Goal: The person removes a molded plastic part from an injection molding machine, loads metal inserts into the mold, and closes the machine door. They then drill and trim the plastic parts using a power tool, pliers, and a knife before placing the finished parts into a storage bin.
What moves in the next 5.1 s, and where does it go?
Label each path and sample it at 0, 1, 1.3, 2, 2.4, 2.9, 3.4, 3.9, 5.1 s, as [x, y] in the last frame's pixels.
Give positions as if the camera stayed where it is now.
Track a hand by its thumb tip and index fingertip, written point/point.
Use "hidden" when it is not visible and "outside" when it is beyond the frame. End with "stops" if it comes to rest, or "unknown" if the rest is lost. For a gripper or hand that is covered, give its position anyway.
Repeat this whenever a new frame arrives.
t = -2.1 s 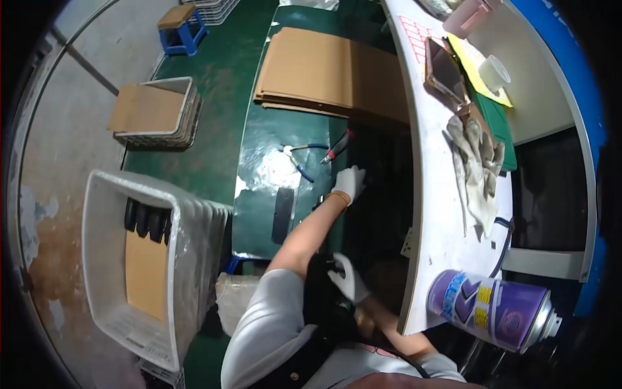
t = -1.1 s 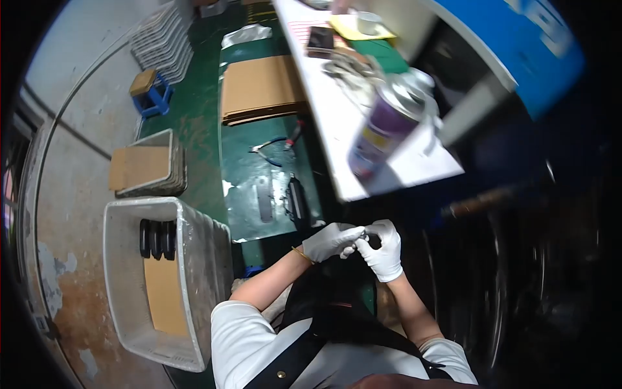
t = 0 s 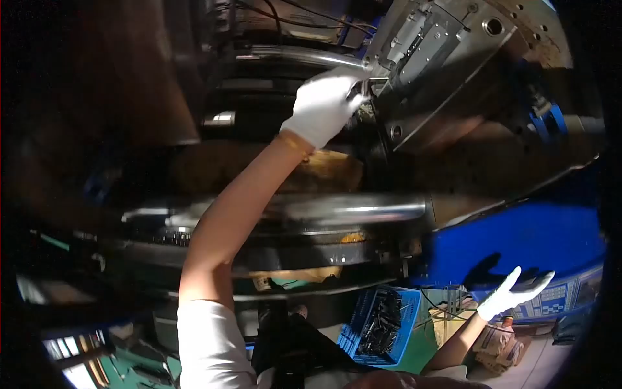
small metal insert: [365, 88] [428, 8] hidden hidden hidden hidden hidden hidden hidden
blue sliding machine door with window: hidden hidden hidden hidden hidden hidden [37, 293] [105, 334] [184, 196]
left hand: [364, 97]/[368, 78] [426, 14]/[429, 4] [423, 10]/[432, 5] [399, 19]/[407, 7] [412, 299]/[416, 264] unknown
right hand: [527, 265]/[551, 272] [530, 252]/[542, 254] [528, 252]/[539, 249] [527, 260]/[536, 251] [524, 278]/[536, 266] [248, 376]/[237, 359] [89, 347]/[84, 338] [139, 373]/[140, 363] [487, 290]/[481, 284]

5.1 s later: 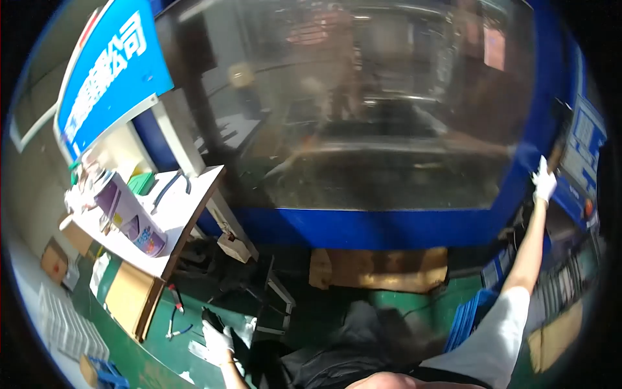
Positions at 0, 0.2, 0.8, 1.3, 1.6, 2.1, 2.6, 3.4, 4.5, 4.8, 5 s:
blue sliding machine door with window: [360, 122] [365, 131] [244, 246] stops
black cordless drill: hidden hidden [259, 288] [252, 293] [271, 307] [292, 322] [292, 323] [295, 323] [232, 301] hidden hidden
black hollow plastic housing: [215, 325] [216, 324] [230, 340] [218, 344] [222, 342] [226, 345] [226, 345] [226, 344] [189, 362] [193, 377] [186, 377]
thin black plastic sprue: hidden hidden hidden hidden hidden hidden hidden hidden [188, 348] [184, 361] [175, 362]
left hand: [227, 329]/[203, 321] [226, 329]/[205, 322] [238, 343]/[223, 334] [230, 342]/[214, 331] [232, 344]/[216, 327] [242, 347]/[229, 326] [241, 347]/[229, 327] [243, 347]/[233, 326] [159, 357]/[171, 346] [166, 377]/[173, 364] [161, 376]/[167, 363]
right hand: [542, 158]/[538, 161] [543, 160]/[541, 165] [266, 298]/[268, 283] [253, 303]/[257, 296] [275, 317]/[272, 317] [293, 328]/[291, 334] [292, 330]/[291, 337] [297, 333]/[293, 336] [227, 293]/[226, 297] [201, 332]/[190, 313] [189, 347]/[183, 330]

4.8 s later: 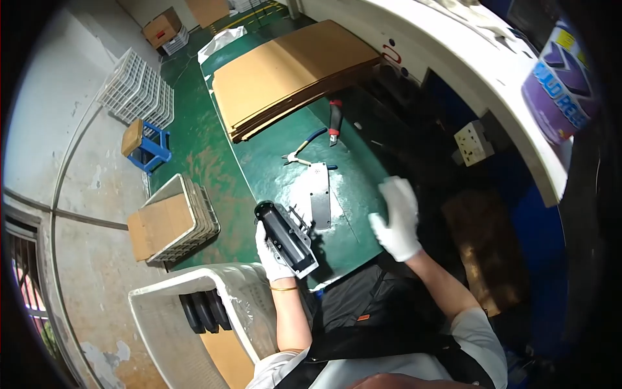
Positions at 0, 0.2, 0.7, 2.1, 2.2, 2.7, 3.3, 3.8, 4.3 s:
black hollow plastic housing: [287, 238] [278, 236] [269, 235] [341, 240] [337, 239] [327, 230] [294, 228] [289, 230] [291, 225]
flat black plastic cover plate: [320, 195] [319, 197] [303, 191] stops
blue-handled cutting pliers: [303, 154] [303, 154] [299, 157] [381, 217] [378, 218] [370, 233] [348, 208] [368, 178] [368, 178]
red and black utility knife: [334, 121] [334, 121] [334, 121] [334, 121] [334, 121] [334, 121] [334, 121] [334, 121] [319, 120]
thin black plastic sprue: [302, 221] [292, 218] [285, 218] [363, 218] [361, 219] [351, 214] [345, 172] stops
left hand: [251, 225]/[276, 211] [246, 223]/[270, 208] [237, 225]/[259, 208] [319, 213]/[340, 212] [313, 210]/[335, 209] [300, 206]/[324, 204] [264, 212]/[292, 202] [258, 213]/[287, 203] [260, 208]/[291, 194]
right hand: [374, 211]/[388, 180] [318, 201]/[327, 173] [306, 163]/[296, 142] [396, 225]/[377, 204] [393, 224]/[376, 202] [379, 239]/[361, 217] [355, 216]/[346, 199] [365, 165]/[370, 153] [317, 124]/[308, 120]

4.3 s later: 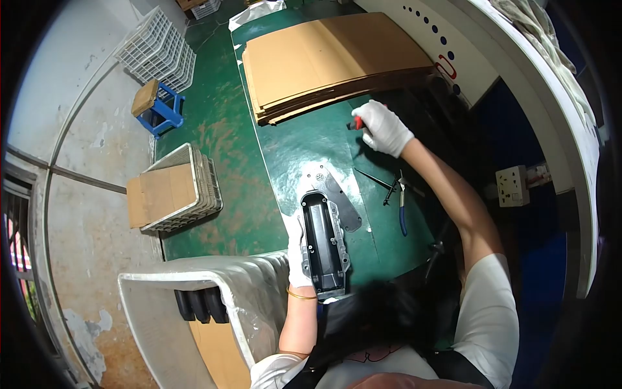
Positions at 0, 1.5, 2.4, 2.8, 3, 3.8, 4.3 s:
black hollow plastic housing: [323, 243] [384, 298] [388, 296] [386, 295] [384, 292] [384, 290] [373, 287]
red and black utility knife: [365, 122] [439, 266] [439, 267] [440, 282] [434, 291] [429, 293] [419, 294]
left hand: [289, 217]/[329, 208] [364, 262]/[396, 261] [374, 263]/[399, 259] [371, 258]/[398, 255] [365, 255]/[393, 250] [366, 252]/[395, 250] [349, 251]/[383, 241]
right hand: [364, 127]/[355, 119] [403, 300]/[429, 262] [405, 297]/[431, 265] [413, 310]/[432, 277] [402, 328]/[425, 285] [397, 329]/[421, 289] [391, 314]/[408, 294]

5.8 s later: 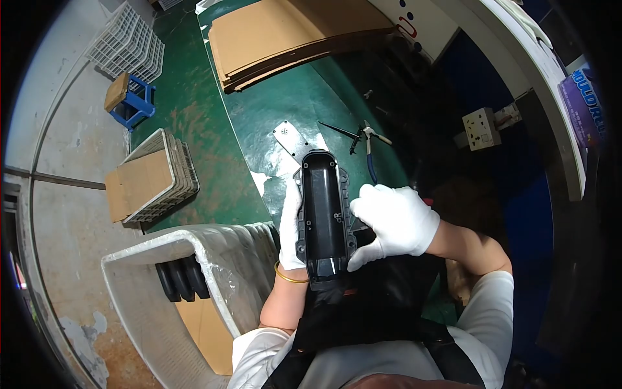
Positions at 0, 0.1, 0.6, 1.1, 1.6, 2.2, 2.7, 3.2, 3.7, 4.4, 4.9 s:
black hollow plastic housing: [323, 216] [325, 217] [328, 218] [329, 215] [332, 218] [299, 200] [318, 204] [340, 188] [340, 188] hidden hidden
flat black plastic cover plate: [294, 143] [294, 143] [294, 143] [294, 143] [294, 143] [294, 143] [302, 148] [305, 189] [315, 192] [336, 206] [343, 206]
blue-handled cutting pliers: [371, 143] [371, 143] [371, 143] [371, 143] [371, 143] [371, 143] [371, 143] [371, 143] [377, 142] [383, 223] [385, 227]
red and black utility knife: [387, 216] [388, 217] [388, 217] [382, 232] [389, 225] [319, 106] [324, 91] stops
left hand: [288, 183]/[321, 171] [290, 182]/[322, 169] [297, 181]/[327, 175] [299, 181]/[332, 172] [299, 183]/[332, 173] [314, 204]/[304, 177] [353, 211]/[345, 177] [287, 171]/[307, 162] [293, 168]/[311, 160] [336, 186]/[353, 163] [344, 185]/[363, 168]
right hand: [351, 266]/[366, 213] [353, 266]/[369, 214] [355, 264]/[374, 217] [356, 261]/[371, 223] [357, 264]/[375, 226] [302, 115]/[317, 111] [285, 142]/[293, 128] [361, 192]/[370, 160] [382, 162]/[388, 136] [400, 239]/[386, 204] [403, 242]/[383, 207]

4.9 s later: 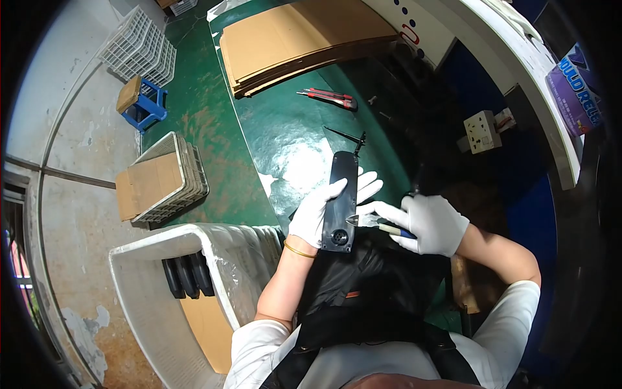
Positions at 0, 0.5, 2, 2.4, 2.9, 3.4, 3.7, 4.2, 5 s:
black hollow plastic housing: hidden hidden [279, 186] [328, 185] [335, 199] [328, 201] [300, 183] [325, 190] [373, 190]
flat black plastic cover plate: [341, 201] [326, 193] [351, 194] [341, 190] [346, 200] [338, 203] [304, 181] [334, 189] [392, 199]
blue-handled cutting pliers: [382, 224] [379, 229] hidden hidden hidden [366, 190] stops
thin black plastic sprue: [351, 138] [351, 138] [351, 138] [351, 138] [351, 138] [351, 138] [333, 139] [336, 215] [413, 170]
left hand: [343, 183]/[363, 168] [333, 180]/[351, 157] [290, 191]/[296, 180] [320, 183]/[354, 183] [332, 188]/[363, 190] [322, 197]/[351, 195] [291, 179]/[313, 177] [319, 186]/[335, 185] [369, 223]/[362, 173]
right hand: [401, 240]/[382, 205] [392, 231]/[384, 205] [376, 145]/[368, 151] [352, 146]/[360, 156] [355, 176]/[379, 160] [345, 155]/[342, 146] [343, 143]/[334, 134] [346, 215]/[347, 214] [409, 175]/[396, 177]

